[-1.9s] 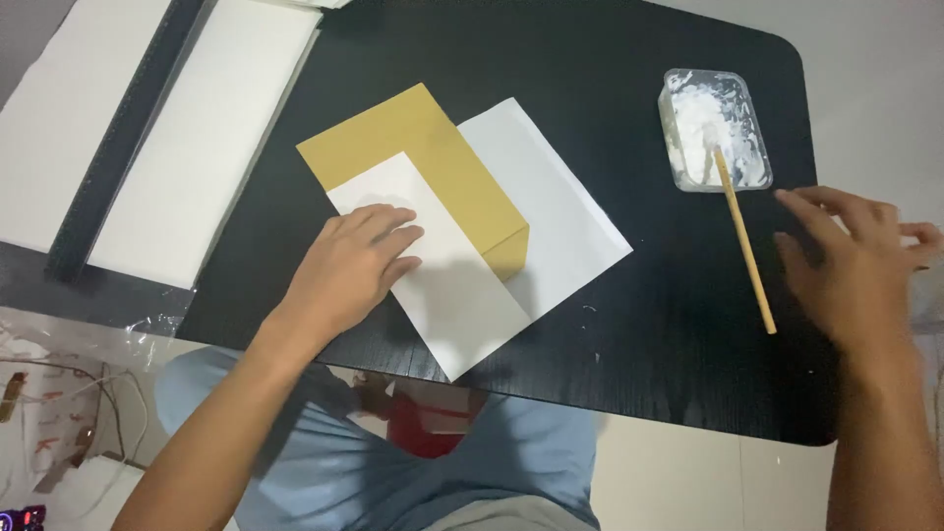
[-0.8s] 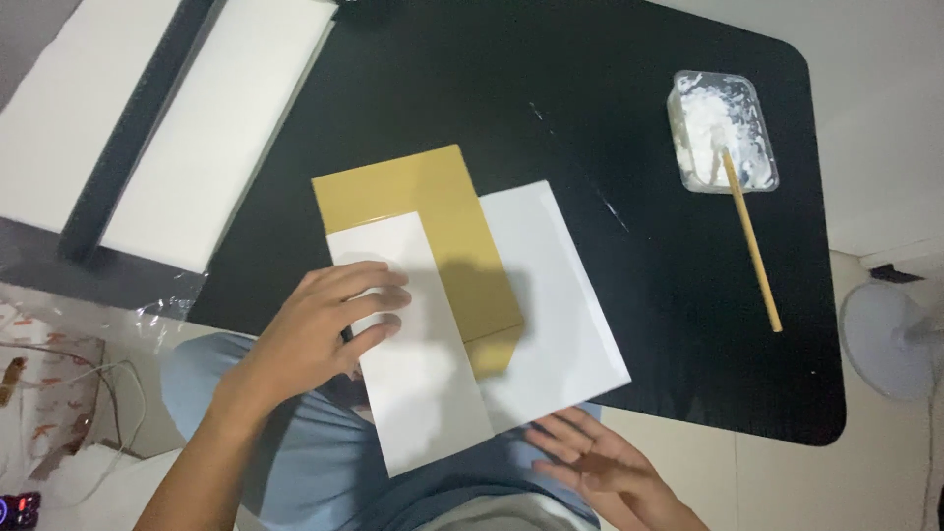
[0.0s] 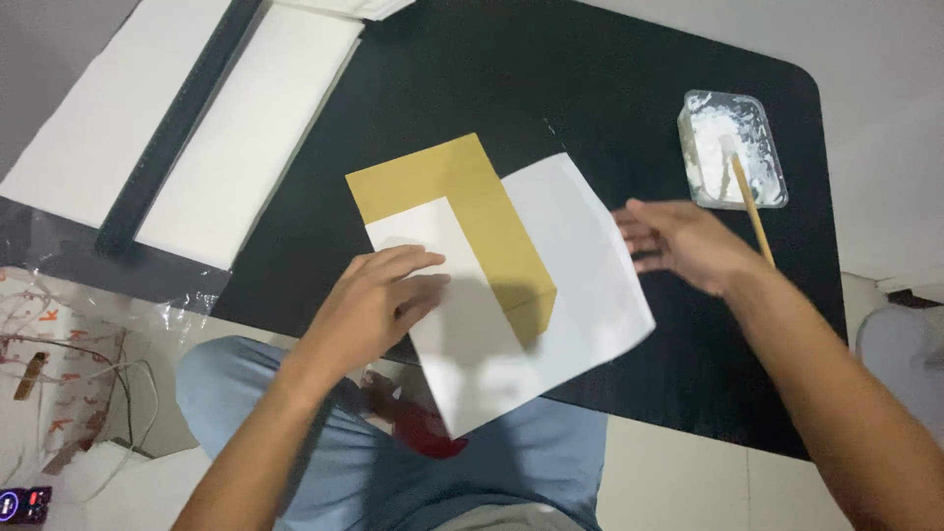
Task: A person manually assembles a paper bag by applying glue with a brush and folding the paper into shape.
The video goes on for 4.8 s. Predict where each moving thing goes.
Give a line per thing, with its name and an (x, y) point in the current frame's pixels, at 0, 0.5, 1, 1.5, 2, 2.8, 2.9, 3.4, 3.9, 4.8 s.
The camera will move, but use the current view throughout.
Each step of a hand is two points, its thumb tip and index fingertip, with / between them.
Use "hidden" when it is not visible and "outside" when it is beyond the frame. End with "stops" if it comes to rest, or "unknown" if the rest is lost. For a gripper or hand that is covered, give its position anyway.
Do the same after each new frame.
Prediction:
white paper bag sheet: (501, 295) (505, 277) (510, 271) (507, 267) (513, 255) (495, 251) (495, 251) (496, 251) (498, 251) (506, 249)
yellow cardboard template: (444, 199) (431, 173) (434, 171) (433, 170) (427, 166) (411, 152) stops
left hand: (430, 304)/(438, 296) (444, 283)/(457, 260) (446, 282)/(459, 258) (447, 279)/(457, 257) (456, 271)/(464, 248) (482, 262)/(479, 235) (484, 266)/(482, 237) (482, 268)/(485, 236) (481, 266)/(488, 235) (483, 263)/(473, 225)
right hand: (630, 199)/(612, 216) (625, 151)/(615, 174) (612, 154)/(603, 173) (603, 153)/(602, 168) (595, 151)/(598, 161) (516, 223)/(522, 217) (516, 226)/(519, 220) (512, 230)/(514, 229) (510, 232)/(514, 234) (513, 242)/(511, 240)

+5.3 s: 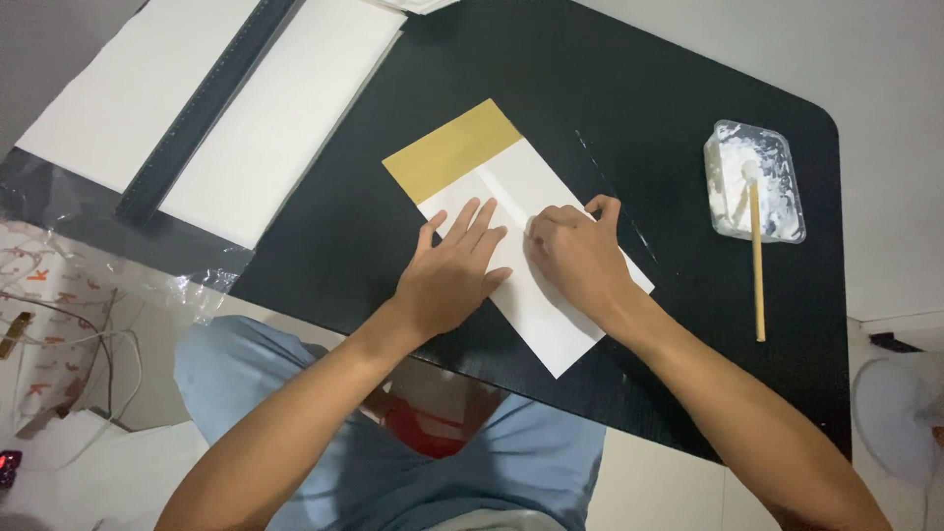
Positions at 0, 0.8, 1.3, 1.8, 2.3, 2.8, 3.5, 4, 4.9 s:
white paper bag sheet: (534, 254) (534, 259) (493, 245) (491, 240) (487, 246) (484, 245) (475, 244) (477, 241) (468, 256)
yellow cardboard template: (453, 150) (450, 153) (436, 128) (435, 128) (428, 126) (432, 128) (428, 126) (430, 123) (442, 128)
left hand: (510, 266)/(500, 228) (505, 272)/(500, 236) (462, 213)/(473, 199) (516, 380)/(540, 346) (461, 214)/(465, 186) (485, 340)/(518, 312) (459, 200)/(459, 175) (512, 378)/(523, 357) (460, 237)/(459, 195)
right hand: (539, 247)/(535, 241) (511, 195)/(477, 172) (522, 208)/(498, 191) (523, 202)/(492, 184) (523, 207)/(490, 187) (518, 208)/(485, 184) (517, 205)/(485, 183) (514, 204)/(483, 181) (491, 252)/(475, 217)

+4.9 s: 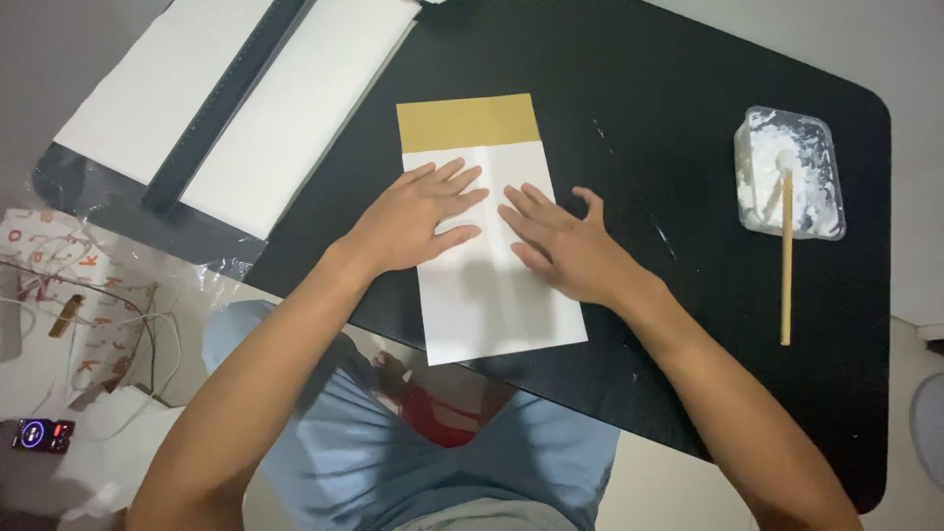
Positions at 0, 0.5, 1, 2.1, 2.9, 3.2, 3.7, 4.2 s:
left hand: (483, 231)/(485, 190) (481, 245)/(492, 216) (482, 247)/(486, 199) (596, 512)/(625, 513) (445, 323)/(450, 303) (442, 394)/(448, 372) unknown
right hand: (514, 247)/(501, 212) (514, 271)/(495, 228) (495, 221)/(487, 183) (500, 200)/(493, 166) (500, 205)/(495, 184) (503, 205)/(497, 187) (510, 202)/(503, 185) (518, 208)/(501, 188)

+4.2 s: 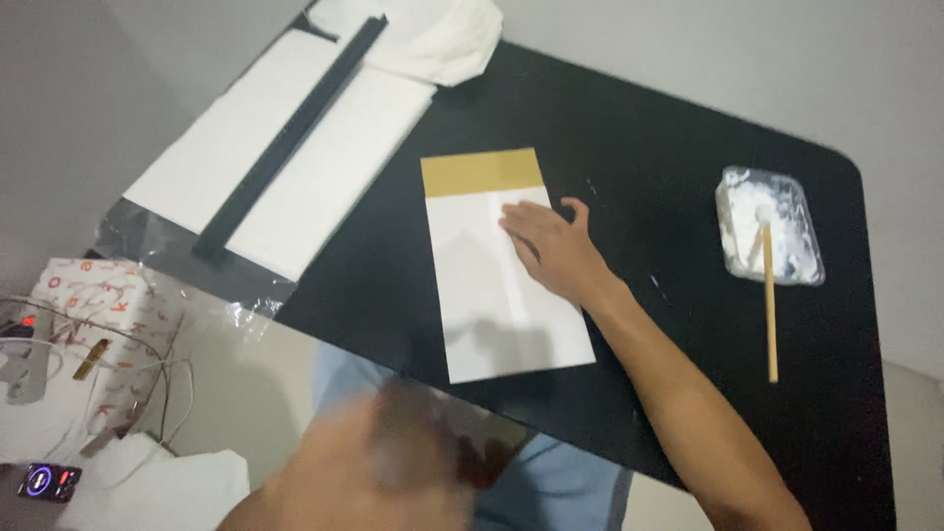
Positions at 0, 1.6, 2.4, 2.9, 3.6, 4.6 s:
left hand: (467, 486)/(465, 461) (461, 287)/(467, 273) (458, 281)/(463, 273) (469, 273)/(469, 265) (498, 237)/(483, 196) (498, 235)/(480, 196)
right hand: (517, 240)/(502, 223) (627, 387)/(613, 370) (522, 425)/(555, 364) (493, 420)/(532, 367) (485, 405)/(526, 367) (490, 402)/(525, 363)

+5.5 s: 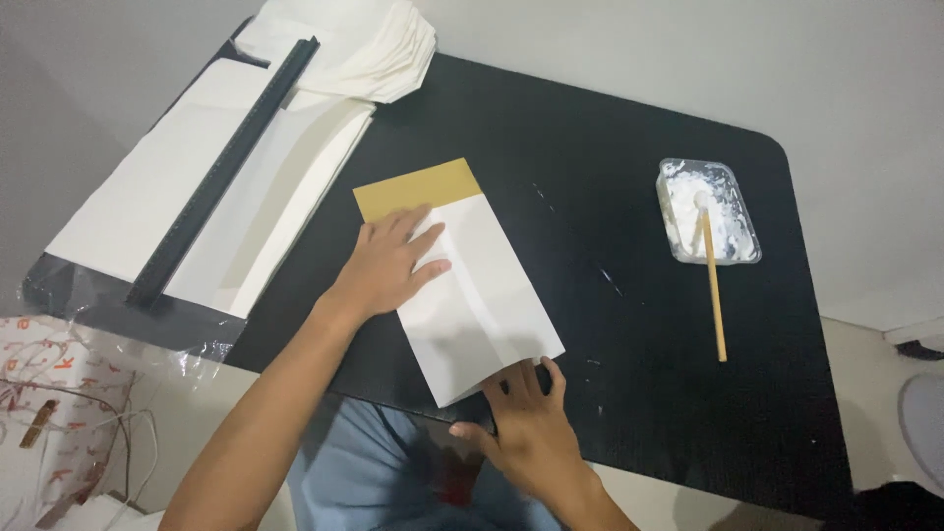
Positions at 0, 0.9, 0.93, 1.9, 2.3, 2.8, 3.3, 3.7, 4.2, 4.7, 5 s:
white paper bag sheet: (465, 295) (473, 292) (472, 292) (462, 276) (459, 275) (455, 273) (457, 277) (458, 282) stops
left hand: (443, 265)/(437, 227) (410, 320)/(429, 302) (410, 319)/(428, 301) (405, 317)/(424, 296) (432, 329)/(417, 319) (436, 338)/(414, 321) (437, 328)/(425, 311) (437, 324)/(431, 312) (438, 318)/(430, 313) (435, 323)/(427, 315) (430, 317)/(426, 314)
right hand: (453, 422)/(475, 371) (461, 416)/(484, 369) (460, 417)/(482, 371) (447, 371)/(483, 336) (445, 358)/(481, 312) (443, 339)/(487, 274) (443, 351)/(487, 282) (451, 374)/(484, 302) (486, 386)/(492, 326) (532, 305)/(519, 276) (531, 283)/(513, 274)

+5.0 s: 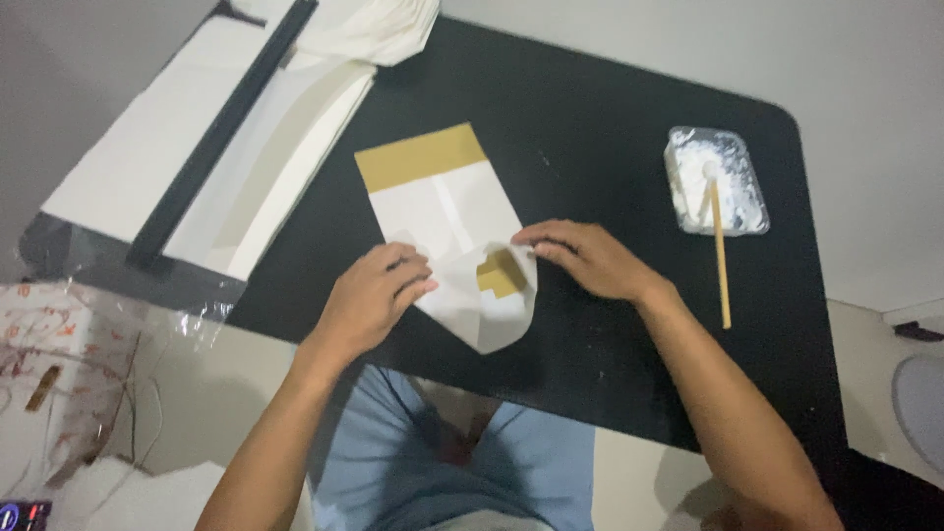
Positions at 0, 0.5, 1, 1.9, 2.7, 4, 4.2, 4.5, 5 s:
left hand: (433, 283)/(428, 280) (429, 286)/(428, 282) (435, 304)/(430, 285) (433, 296)/(436, 272) (432, 295)/(436, 272) (475, 242)/(473, 232) (476, 243)/(475, 229) (458, 248)/(466, 232) (410, 295)/(421, 273)
right hand: (536, 250)/(517, 241) (511, 258)/(509, 248) (506, 264)/(504, 250) (501, 269)/(497, 251) stops

